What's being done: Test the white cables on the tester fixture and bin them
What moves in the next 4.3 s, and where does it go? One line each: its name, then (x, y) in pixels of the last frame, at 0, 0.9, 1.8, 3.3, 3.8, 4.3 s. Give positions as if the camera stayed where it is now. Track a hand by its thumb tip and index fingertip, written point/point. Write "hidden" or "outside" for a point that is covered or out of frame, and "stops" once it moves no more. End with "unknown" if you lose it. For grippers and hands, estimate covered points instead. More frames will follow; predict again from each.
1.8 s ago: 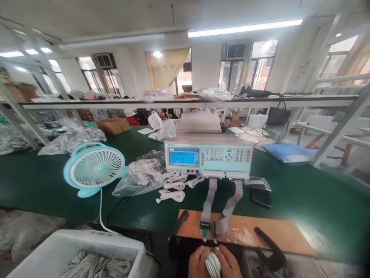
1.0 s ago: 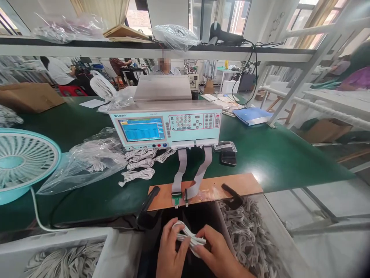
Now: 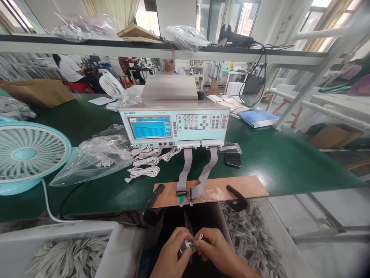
coiled white cable: (188, 246) (197, 255) (187, 228) hidden hidden (185, 226)
left hand: (191, 248)/(195, 246) (198, 238)/(196, 242) (185, 215)/(186, 226) (110, 264)/(119, 247) outside outside
right hand: (196, 242)/(194, 247) (197, 228)/(199, 237) (187, 208)/(187, 217) unknown

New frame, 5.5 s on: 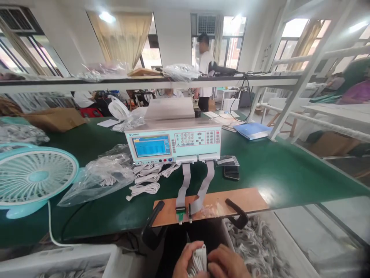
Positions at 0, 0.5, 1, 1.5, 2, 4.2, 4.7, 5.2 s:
coiled white cable: (199, 260) (196, 256) (192, 252) (189, 251) (190, 246) hidden hidden hidden
coiled white cable: (193, 268) (185, 268) (176, 267) (172, 265) (175, 261) hidden hidden (194, 255)

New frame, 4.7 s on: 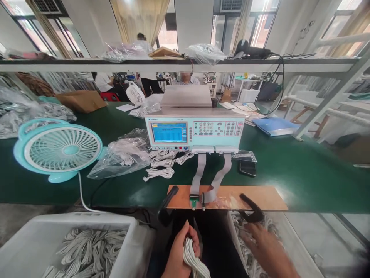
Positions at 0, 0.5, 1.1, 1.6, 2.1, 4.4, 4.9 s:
coiled white cable: hidden (206, 241) (198, 254) (200, 250) (204, 237) hidden hidden
right hand: (239, 237)/(241, 238) (218, 245)/(215, 234) (206, 251)/(202, 251) (208, 243)/(204, 245) (205, 215)/(203, 220) unknown

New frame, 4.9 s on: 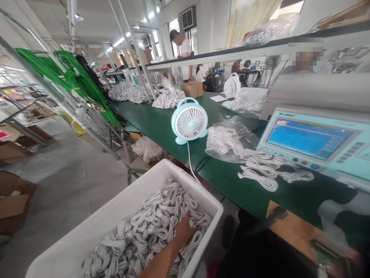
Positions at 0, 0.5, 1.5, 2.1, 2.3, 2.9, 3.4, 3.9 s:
coiled white cable: hidden (244, 251) outside outside outside outside outside outside
left hand: (195, 221)/(193, 216) (253, 253)/(241, 229) outside outside outside outside outside outside

